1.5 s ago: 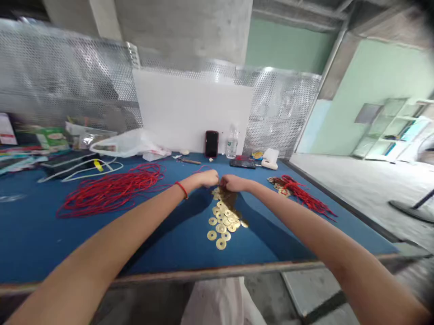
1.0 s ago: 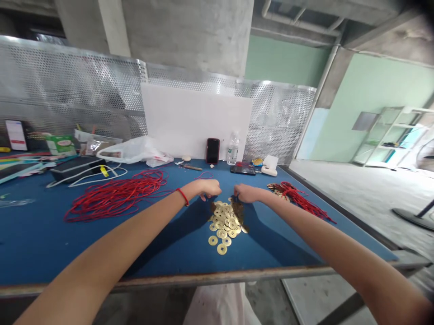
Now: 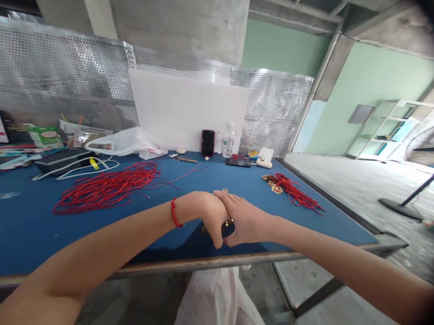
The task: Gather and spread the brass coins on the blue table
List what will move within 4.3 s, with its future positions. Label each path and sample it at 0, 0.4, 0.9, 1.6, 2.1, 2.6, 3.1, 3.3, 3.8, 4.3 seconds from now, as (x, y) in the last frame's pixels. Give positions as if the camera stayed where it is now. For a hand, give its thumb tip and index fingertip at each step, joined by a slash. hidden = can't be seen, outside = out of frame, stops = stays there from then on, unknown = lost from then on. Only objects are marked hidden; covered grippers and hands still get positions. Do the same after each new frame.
pile of brass coins: (226, 227) (223, 212) (217, 200) (223, 209) (222, 211) (214, 203) (212, 204) (212, 202) (214, 202) (215, 204)
left hand: (219, 249)/(220, 237) (219, 213)/(225, 207) (204, 196)/(211, 184) (208, 229)/(221, 210) (209, 211)/(220, 205) (202, 183)/(206, 182) (214, 193)/(222, 192) (216, 182)/(222, 180) (217, 188)/(222, 189) (218, 187)/(221, 190)
right hand: (225, 245)/(211, 193) (226, 219)/(218, 179) (224, 237)/(200, 231) (230, 195)/(227, 183) (236, 209)/(241, 212) (228, 203)/(223, 205) (230, 214)/(224, 220) (229, 212)/(221, 216) (228, 222)/(222, 230) (226, 210)/(223, 216)

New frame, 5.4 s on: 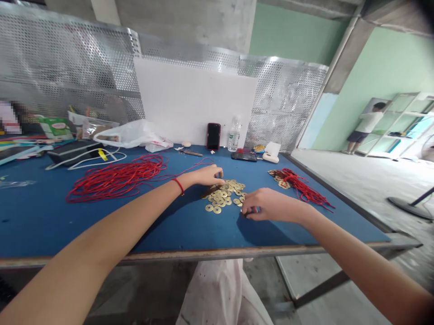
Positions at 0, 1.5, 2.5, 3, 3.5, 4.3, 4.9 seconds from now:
left hand: (223, 183)/(220, 181) (239, 202)/(237, 181) (214, 181)/(213, 178) (212, 177)/(210, 174) (215, 180)/(212, 181) (226, 175)/(225, 183) (222, 176)/(222, 183)
right hand: (249, 217)/(246, 220) (230, 199)/(232, 178) (247, 184)/(244, 185) (249, 184)/(248, 186) (249, 195)/(251, 193) (236, 185)/(236, 187) (234, 180)/(234, 180)

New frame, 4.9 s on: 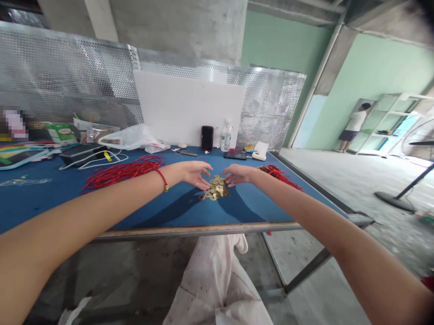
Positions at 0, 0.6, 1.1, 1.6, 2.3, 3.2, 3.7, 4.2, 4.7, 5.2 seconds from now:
left hand: (211, 170)/(212, 177) (202, 177)/(203, 183) (192, 176)/(194, 182) (199, 171)/(200, 174) (206, 170)/(206, 175) (212, 178)/(215, 182) (214, 207)/(210, 178) (224, 199)/(221, 174) (224, 189)/(221, 168) (225, 178)/(222, 168)
right hand: (221, 174)/(222, 174) (230, 183)/(229, 185) (237, 186)/(234, 188) unknown

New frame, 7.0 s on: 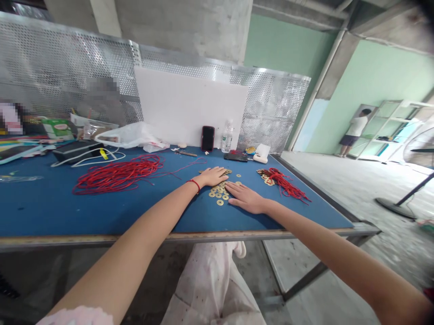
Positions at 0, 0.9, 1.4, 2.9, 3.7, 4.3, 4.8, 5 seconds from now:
left hand: (229, 177)/(227, 171) (227, 176)/(227, 170) (226, 176)/(226, 170) (223, 188)/(225, 178) (212, 199)/(213, 184) (207, 194)/(205, 180) stops
right hand: (228, 201)/(223, 187) (227, 196)/(224, 183) (225, 179)/(226, 171) (226, 196)/(223, 184) (212, 211)/(207, 190) (212, 189)/(211, 178) (225, 192)/(224, 181) (228, 199)/(224, 186)

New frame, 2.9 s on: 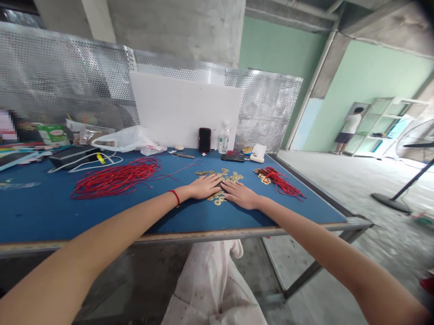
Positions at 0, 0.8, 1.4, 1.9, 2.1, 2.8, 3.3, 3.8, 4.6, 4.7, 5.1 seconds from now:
left hand: (220, 189)/(223, 179) (209, 199)/(210, 185) (204, 195)/(202, 181) (205, 195)/(203, 180) (206, 195)/(204, 179) (228, 196)/(230, 184) (226, 209)/(233, 195) (225, 206)/(231, 191) (211, 191)/(213, 180) (210, 196)/(213, 184) (200, 209)/(205, 210)
right hand: (224, 195)/(220, 184) (209, 210)/(204, 190) (210, 189)/(209, 179) (222, 192)/(221, 181) (225, 199)/(222, 186) (233, 198)/(231, 185) (231, 201)/(229, 186) (236, 202)/(231, 188) (220, 206)/(210, 195) (221, 201)/(213, 191) (226, 210)/(221, 211)

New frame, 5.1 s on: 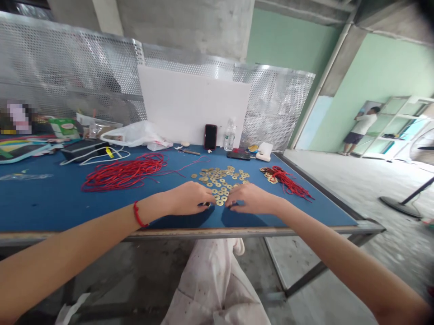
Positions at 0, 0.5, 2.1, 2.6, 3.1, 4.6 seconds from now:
left hand: (206, 205)/(211, 207) (197, 184)/(201, 185) (200, 152)/(197, 160) (217, 153)/(213, 160) (216, 153)/(211, 162) (218, 161)/(213, 168)
right hand: (233, 207)/(228, 209) (239, 186)/(234, 187) (239, 169)/(241, 167) (228, 166)/(232, 167) unknown

